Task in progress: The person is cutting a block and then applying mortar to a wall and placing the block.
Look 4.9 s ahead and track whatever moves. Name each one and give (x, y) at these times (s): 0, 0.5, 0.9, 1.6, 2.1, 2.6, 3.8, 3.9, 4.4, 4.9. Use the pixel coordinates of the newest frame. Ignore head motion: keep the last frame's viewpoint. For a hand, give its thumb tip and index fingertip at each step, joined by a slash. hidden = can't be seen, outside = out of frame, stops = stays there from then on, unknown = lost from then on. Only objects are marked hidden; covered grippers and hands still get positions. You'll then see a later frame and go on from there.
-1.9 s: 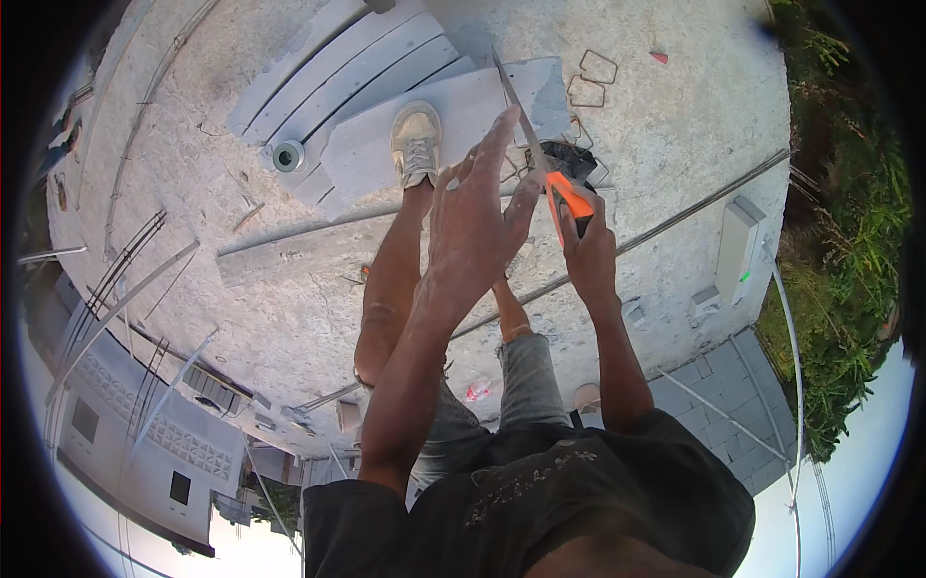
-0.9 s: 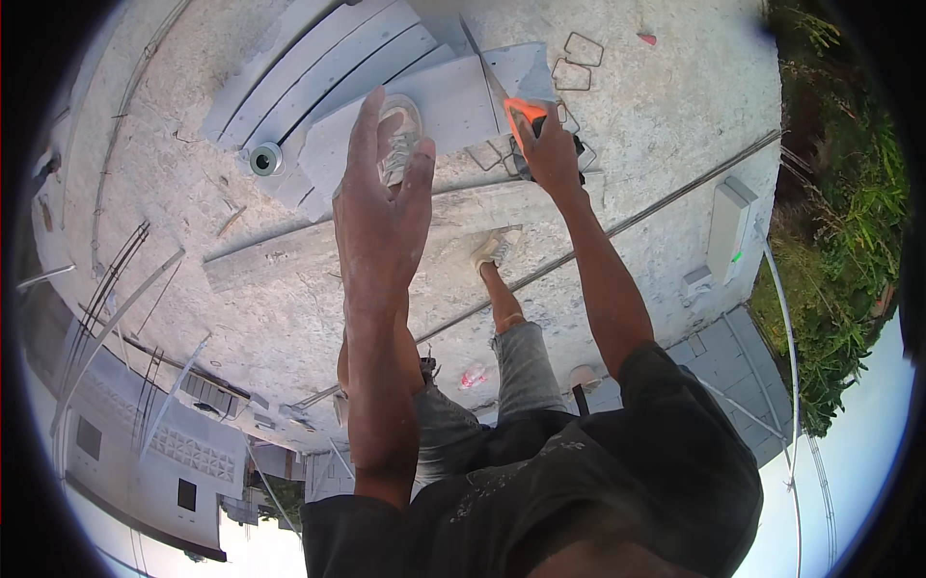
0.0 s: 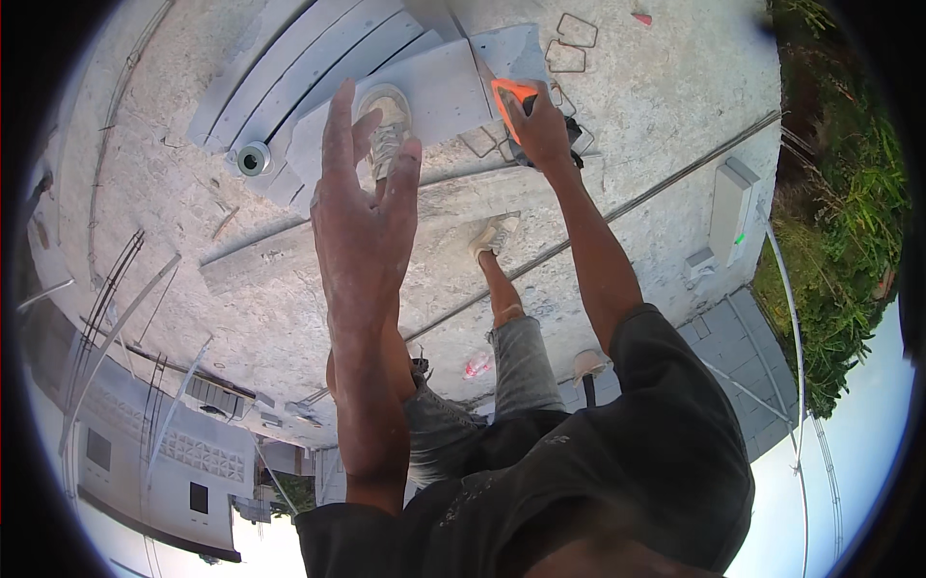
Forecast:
hand saw with orange handle: (489, 78) (480, 90) (489, 87) (513, 178) (500, 149) (486, 124) (485, 169) (509, 193) stops
left hand: (414, 137)/(345, 93) (431, 146)/(359, 95) (429, 129)/(353, 82) (394, 157)/(313, 106) (379, 132)/(299, 89) (415, 159)/(335, 99) (445, 167)/(375, 114) (429, 161)/(348, 107) (423, 164)/(343, 105) (440, 164)/(357, 109)
right hand: (511, 113)/(524, 97) (503, 119)/(518, 101) (510, 125)/(522, 107) (543, 224)/(558, 202) (522, 194)/(536, 173) (513, 164)/(528, 146) (515, 220)/(528, 200) (530, 249)/(543, 228) (533, 255)/(546, 236) (535, 256)/(546, 236)

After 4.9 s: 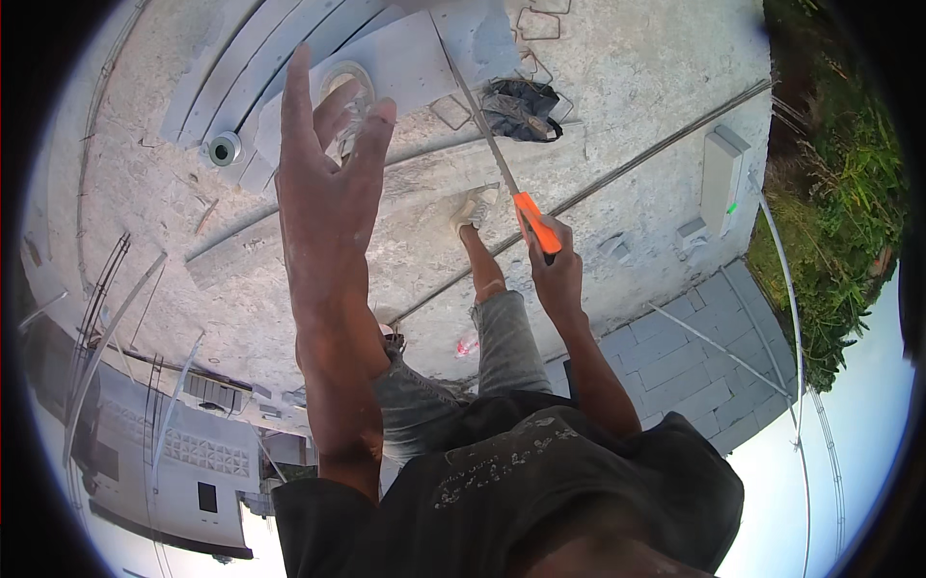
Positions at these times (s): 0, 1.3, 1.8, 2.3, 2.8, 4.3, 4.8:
hand saw with orange handle: (501, 159) (487, 139) (477, 138) (476, 157) (495, 166) (484, 119) (477, 96)
left hand: (397, 112)/(318, 68) (448, 137)/(373, 88) (428, 119)/(354, 74) (411, 137)/(333, 90) (402, 119)/(319, 81) (415, 132)/(336, 92) (416, 129)/(336, 87)
right hand: (523, 222)/(535, 201) (492, 202)/(506, 178) (503, 203)/(513, 180) (503, 212)/(512, 188) (516, 223)/(524, 199) (497, 170)/(509, 150) (494, 151)/(505, 135)

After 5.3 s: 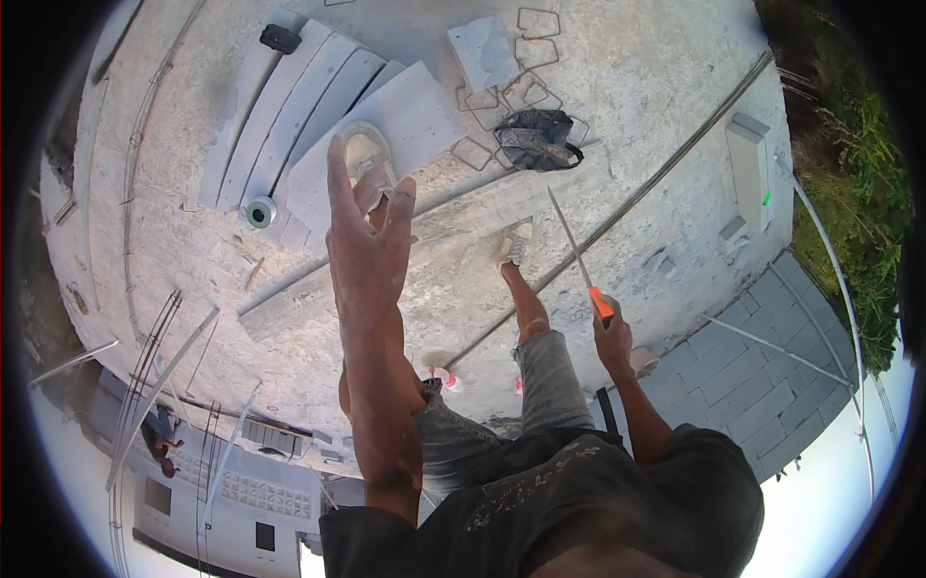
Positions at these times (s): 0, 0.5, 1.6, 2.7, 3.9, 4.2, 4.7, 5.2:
hand saw with orange handle: (582, 264) (568, 97) (543, 112) stops
left hand: (412, 182)/(337, 145) (422, 188)/(350, 153) (504, 432)/(508, 402) (438, 400)/(446, 375) (428, 424)/(441, 410) (438, 469)/(454, 451) (434, 472)/(429, 445) (482, 470)/(484, 450)
right hand: (598, 313)/(606, 296) (585, 167)/(576, 144) (626, 283)/(623, 272) (388, 390)/(383, 368) (354, 421)/(347, 409) (353, 436)/(347, 425) (367, 461)/(364, 454) (405, 447)/(407, 447)

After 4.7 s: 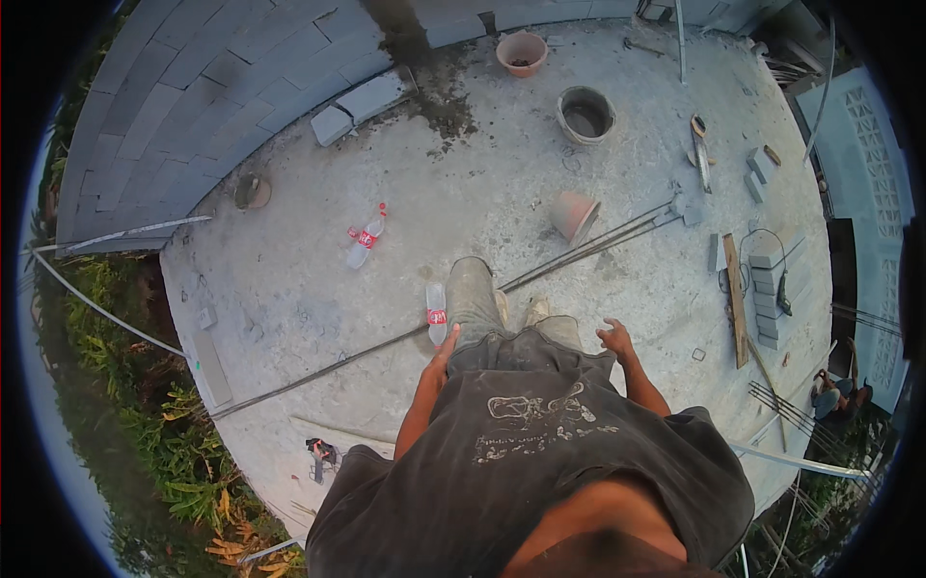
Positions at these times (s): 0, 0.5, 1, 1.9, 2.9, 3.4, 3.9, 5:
mortar bucket with wire handle: (252, 191) (252, 191) (252, 191) (252, 191) (252, 191) (242, 206) (283, 141) (332, 115)
trowel with wooden handle: (256, 188) (256, 188) (256, 188) (256, 188) (256, 188) (249, 200) (293, 133) (359, 119)
left hand: (460, 322)/(457, 337) (397, 233)/(395, 249) (372, 215)/(376, 241) (274, 231)/(284, 255) (215, 228)/(209, 245) (235, 202)/(239, 207) (259, 138)/(264, 144) (267, 239)/(264, 251)
right hand: (596, 328)/(602, 318) (551, 257)/(556, 238) (471, 139)/(475, 136) (346, 143)/(358, 130) (291, 184)/(307, 169) (324, 194)/(346, 176) (336, 197)/(360, 187) (356, 111)/(356, 97)

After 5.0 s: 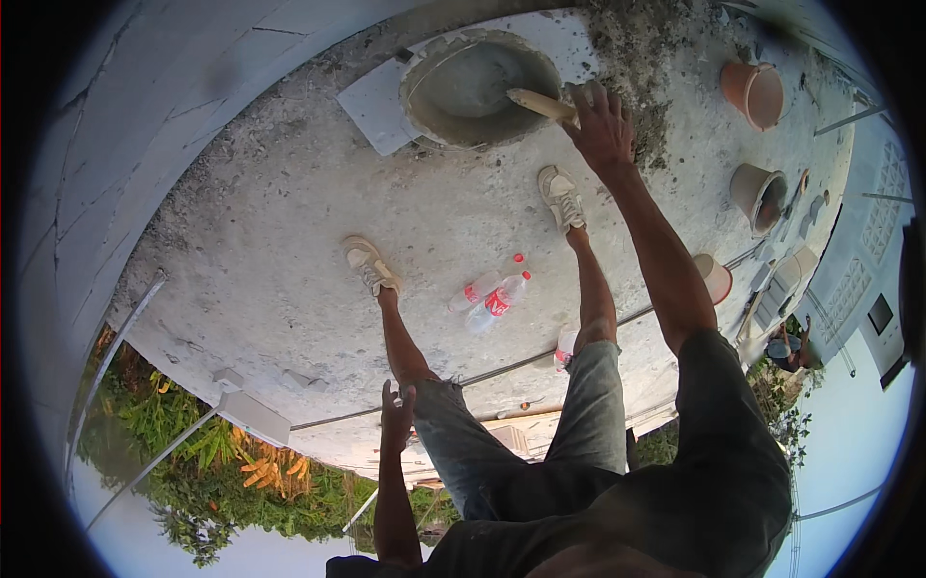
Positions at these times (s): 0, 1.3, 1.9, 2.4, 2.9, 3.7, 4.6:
mortar bucket with wire handle: (477, 88) (518, 82) (481, 77) (486, 86) stops
trowel with wooden handle: (524, 95) (548, 91) (529, 109) (555, 134) hidden hidden hidden
left hand: (412, 389)/(386, 380) (490, 81)/(462, 69) (394, 79)/(390, 83) (449, 423)/(441, 421) (450, 408)/(428, 369) (428, 365)/(417, 335) (354, 349)/(342, 313)
right hand: (566, 120)/(573, 86) (591, 116)/(592, 96) (569, 159)/(580, 140) (611, 217)/(620, 182) unknown

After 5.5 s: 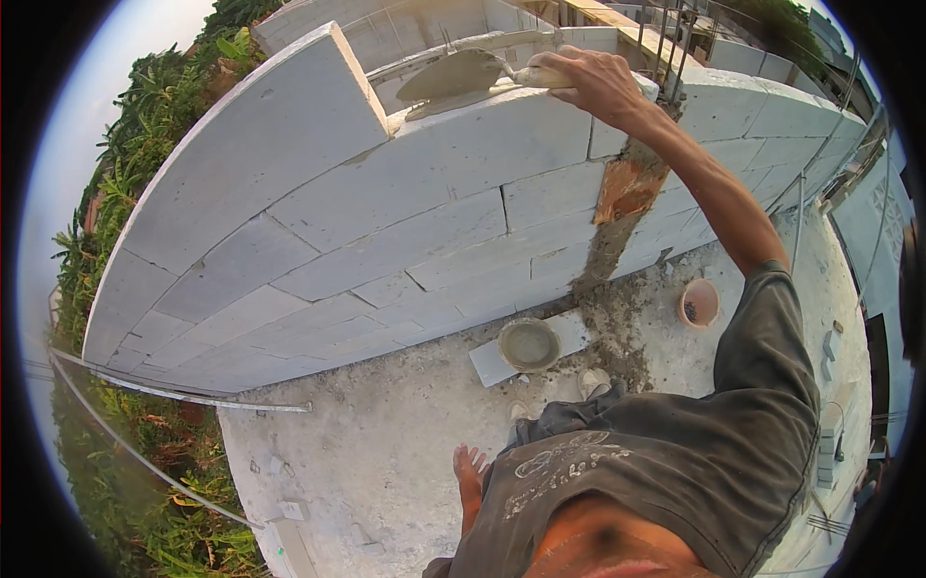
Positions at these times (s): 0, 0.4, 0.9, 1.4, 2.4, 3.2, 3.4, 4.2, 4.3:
trowel with wooden handle: (477, 74) (529, 100) (438, 141) (609, 137) (577, 120) (558, 348) (559, 340) (548, 352) (547, 352)
left hand: (462, 444)/(458, 447) (455, 433)/(448, 435) (448, 429)/(440, 428) (446, 411)/(438, 410) (449, 426)/(438, 425) (490, 412)/(489, 420) (477, 364)/(478, 374) (500, 329)/(502, 341) (485, 336)/(488, 347)
right hand: (547, 91)/(536, 57) (536, 141)/(539, 135) (476, 215)/(462, 181) (605, 223)/(614, 185) (576, 200)/(586, 166) (581, 370)/(587, 358) (579, 354)/(579, 346) (566, 361)/(568, 352) (569, 363)/(571, 353)

